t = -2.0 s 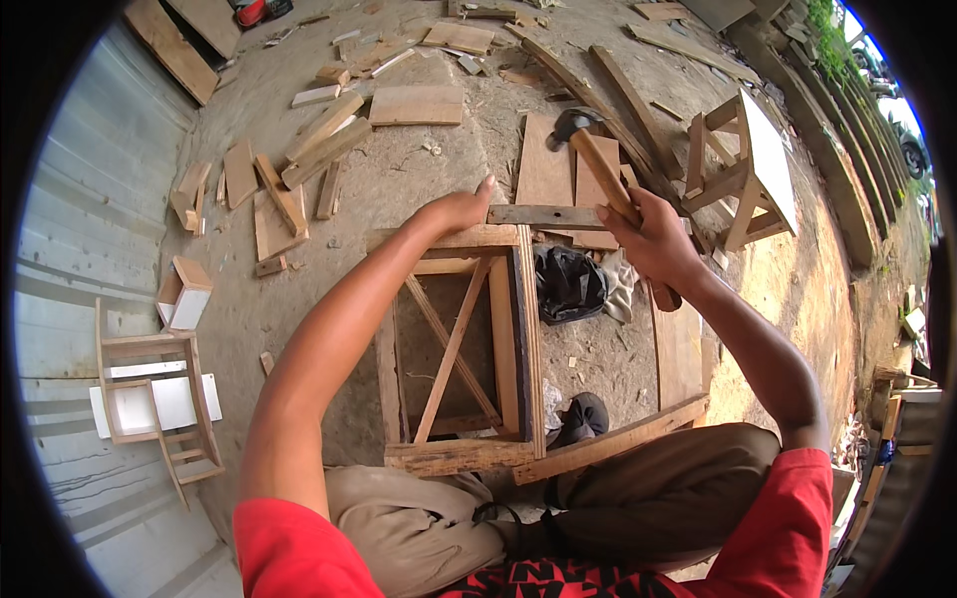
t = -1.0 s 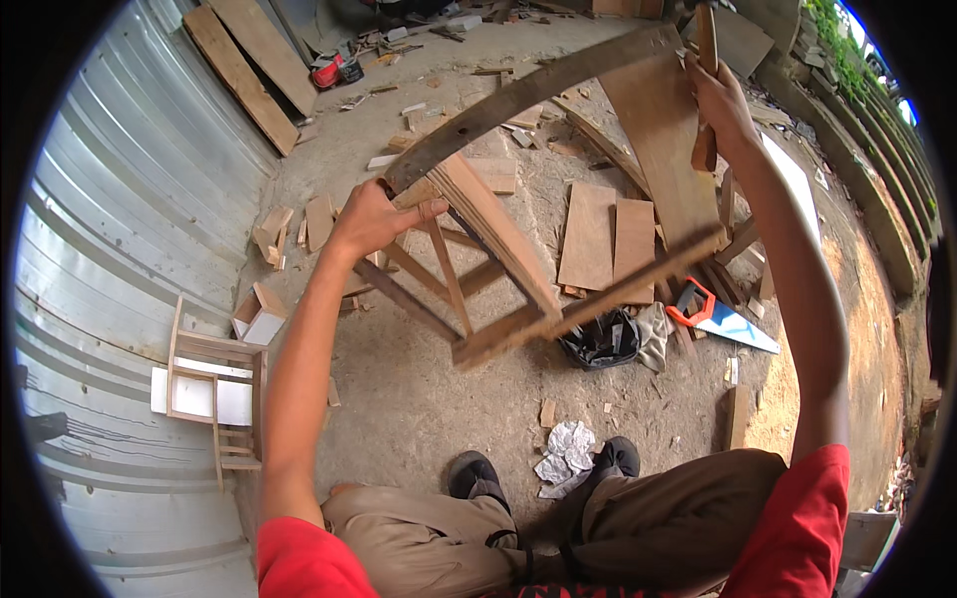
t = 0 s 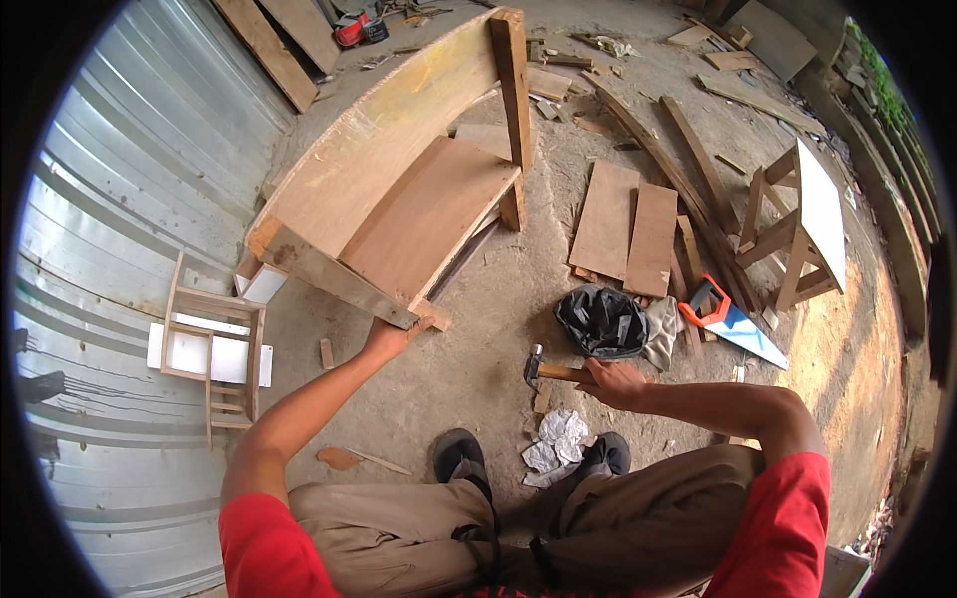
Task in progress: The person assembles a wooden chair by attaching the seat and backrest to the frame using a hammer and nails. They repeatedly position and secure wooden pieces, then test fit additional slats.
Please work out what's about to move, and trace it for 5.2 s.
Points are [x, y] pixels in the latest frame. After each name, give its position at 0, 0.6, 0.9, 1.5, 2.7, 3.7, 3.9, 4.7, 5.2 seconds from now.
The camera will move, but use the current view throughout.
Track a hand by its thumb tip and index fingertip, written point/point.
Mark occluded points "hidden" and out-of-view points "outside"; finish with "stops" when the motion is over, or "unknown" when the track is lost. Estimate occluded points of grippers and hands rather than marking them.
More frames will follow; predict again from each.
wooden chair: [423, 214] [422, 211] [417, 205] [475, 221] [470, 259] [477, 246] [475, 250] [464, 195] [448, 171]
left hand: [434, 321]/[412, 297] [385, 288]/[376, 267] [318, 269]/[354, 281] [281, 285]/[342, 288] [324, 333]/[374, 313] [340, 327]/[383, 309] [344, 325]/[380, 300] [331, 230]/[367, 229] [331, 120]/[304, 132]
right hand: [579, 386]/[590, 367] [531, 194]/[553, 161] [508, 147]/[517, 127] [614, 181]/[597, 215] [602, 250]/[604, 249] [576, 258]/[583, 227] [570, 268]/[576, 234] [569, 186]/[577, 190] [524, 55]/[549, 46]

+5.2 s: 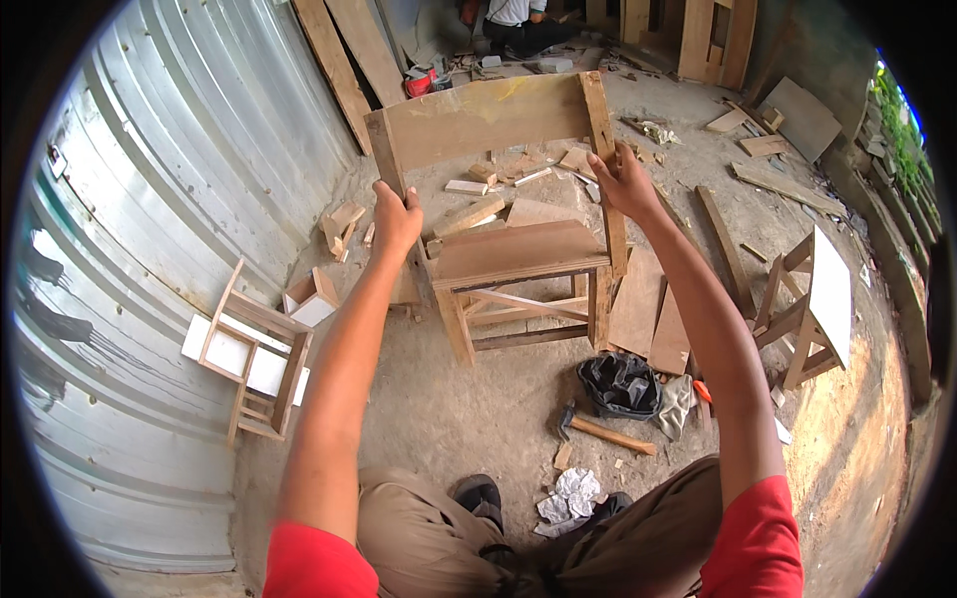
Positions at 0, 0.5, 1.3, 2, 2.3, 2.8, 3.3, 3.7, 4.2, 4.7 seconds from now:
wooden chair: [513, 247] [515, 259] [511, 249] [509, 304] [513, 263] [485, 243] [526, 251] [512, 254] [494, 276] [501, 303]
left hand: [419, 180]/[390, 184] [345, 148]/[369, 162] [338, 189]/[363, 181] [456, 279]/[476, 249] [511, 297]/[522, 289] [371, 141]/[403, 175] [398, 197]/[393, 222] [426, 224]/[419, 236] [421, 295]/[424, 295] [418, 323]/[418, 314]
right hand: [589, 155]/[609, 146] [590, 129]/[604, 129] [629, 161]/[621, 191] [488, 268]/[463, 221] [583, 256]/[604, 244] [547, 261]/[567, 264] [569, 268]/[599, 239] [554, 329]/[566, 313] [546, 263]/[559, 281] [522, 334]/[527, 340]

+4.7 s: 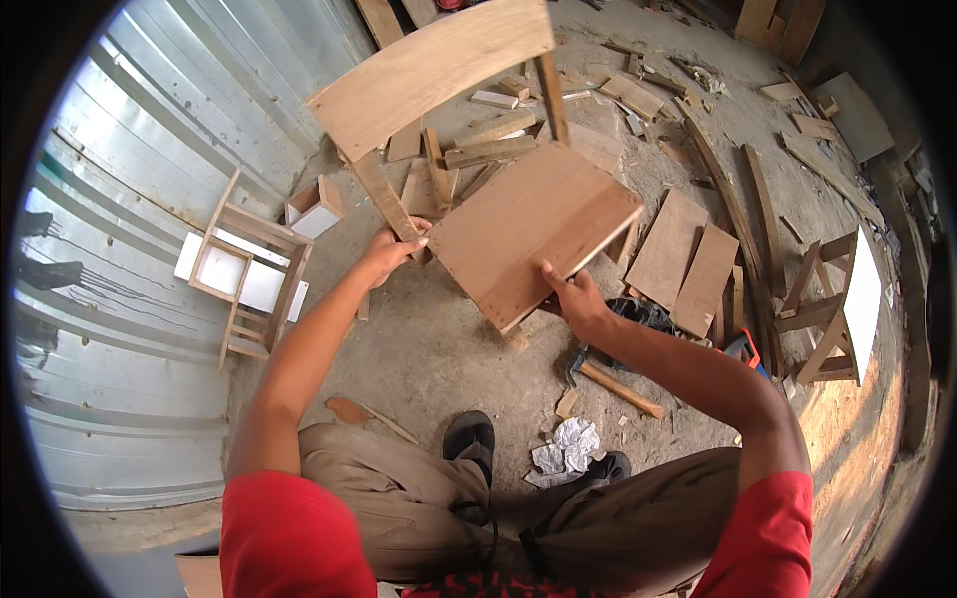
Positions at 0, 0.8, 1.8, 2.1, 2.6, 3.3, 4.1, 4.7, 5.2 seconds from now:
wooden chair: [523, 224] [522, 232] [539, 233] [540, 239] [538, 229] [538, 223] [543, 229] [538, 230] [534, 227]
left hand: [427, 238]/[429, 228] [334, 142]/[391, 143] [453, 179]/[438, 191] [446, 185]/[431, 200] [444, 142]/[437, 156] [435, 150]/[434, 151] [375, 40]/[399, 51] [383, 62]/[415, 81] [395, 74]/[424, 94]
right hand: [544, 263]/[548, 270] [562, 106]/[584, 103] [601, 179]/[628, 172] [599, 181]/[625, 180] [610, 128]/[623, 143] [623, 128]/[632, 119] [639, 26]/[640, 48] [634, 75]/[634, 85] [631, 79]/[634, 89]

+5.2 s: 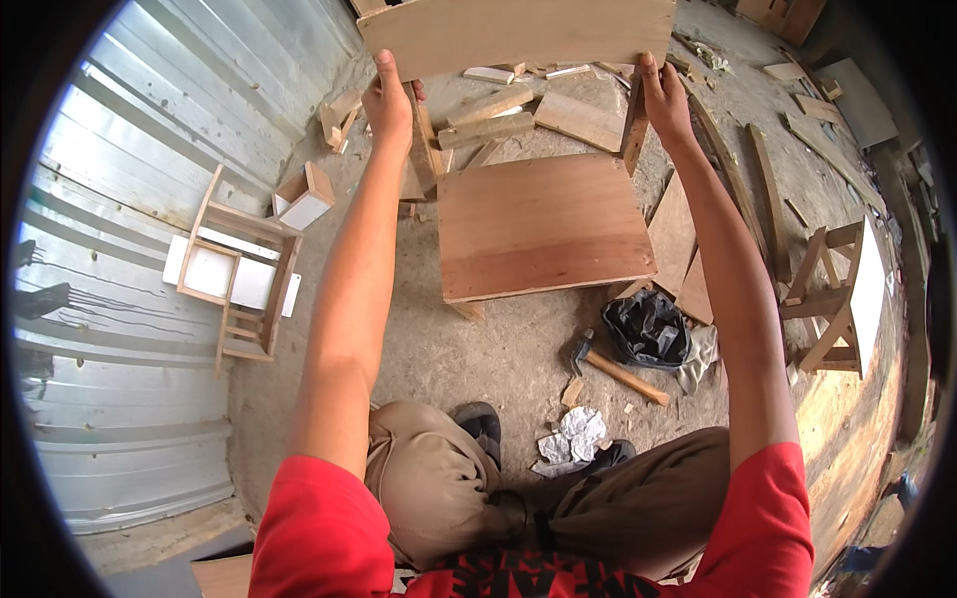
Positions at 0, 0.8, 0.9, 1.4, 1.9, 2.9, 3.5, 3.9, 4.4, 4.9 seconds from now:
wooden chair: [538, 214] [544, 222] [542, 220] [537, 216] [538, 146] [575, 257] [587, 248] [591, 252] stops
left hand: [382, 53]/[414, 73] [400, 142]/[434, 168] [402, 143]/[436, 171] [395, 167]/[402, 182] [506, 189]/[509, 198] [527, 157]/[536, 166] [533, 162]/[522, 143] [540, 167]/[520, 141] [542, 166]/[528, 147] [543, 167]/[526, 147]
right hand: [641, 57]/[642, 67] [645, 121]/[622, 142] [652, 126]/[624, 142] [594, 185]/[612, 204] [544, 113]/[574, 89] [569, 221]/[590, 185] [653, 347]/[650, 337] [649, 347]/[646, 337] [648, 351]/[648, 335] [665, 327]/[659, 325]

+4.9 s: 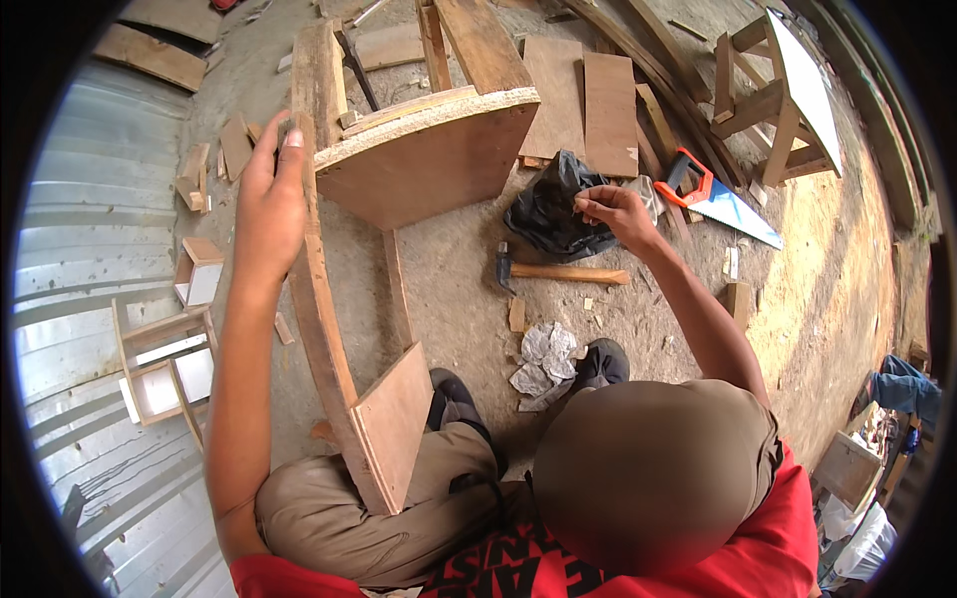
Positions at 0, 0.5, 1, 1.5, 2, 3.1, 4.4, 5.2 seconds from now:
wooden chair: [419, 164] [402, 171] [365, 194] [404, 168] [408, 166] [411, 170] [394, 177] [389, 177]
claw hammer with wooden handle: [556, 272] [556, 272] [556, 272] [556, 272] [552, 274] [538, 261] [430, 123] [412, 128]
small metal nail: [579, 200] [515, 162] [384, 138] [333, 128] [313, 138] [311, 125] stops
left hand: [296, 127]/[290, 115] [389, 172]/[395, 138] [369, 156]/[372, 128] [323, 128]/[327, 125] [301, 138]/[308, 133] [304, 120]/[318, 118] [311, 131]/[314, 121] [310, 132]/[316, 114]
right hand: [582, 203]/[576, 203] [528, 165]/[519, 163] [407, 133]/[386, 142] [545, 273]/[550, 248] [556, 288]/[555, 256] [546, 275]/[555, 262] [449, 175]/[464, 132] [432, 179]/[444, 138]

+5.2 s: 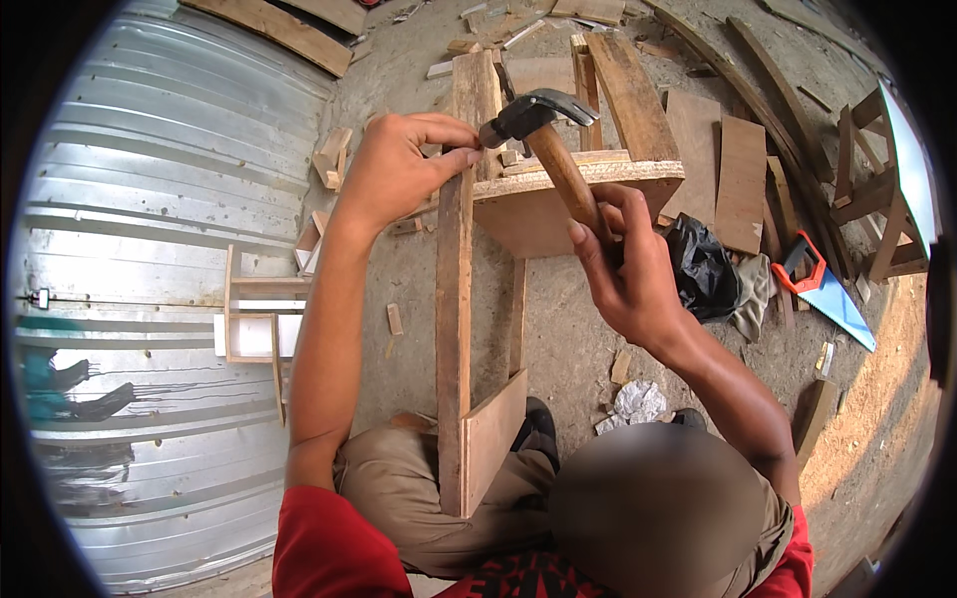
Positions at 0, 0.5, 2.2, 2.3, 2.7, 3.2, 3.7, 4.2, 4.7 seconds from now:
claw hammer with wooden handle: [568, 179] [570, 173] [577, 196] [577, 196] [579, 191] [587, 183] [579, 191] [583, 184] [600, 144]
small metal nail: [478, 151] [476, 155] [484, 155] [485, 155] [486, 157] [484, 159] [480, 155] [479, 155] [481, 131]
right hand: [579, 230]/[595, 195] [581, 229]/[600, 193] [583, 246]/[601, 212] [583, 247]/[602, 211] [585, 245]/[605, 210] [584, 242]/[605, 208] [573, 249]/[596, 213] [582, 240]/[603, 207] [561, 185]/[585, 160]

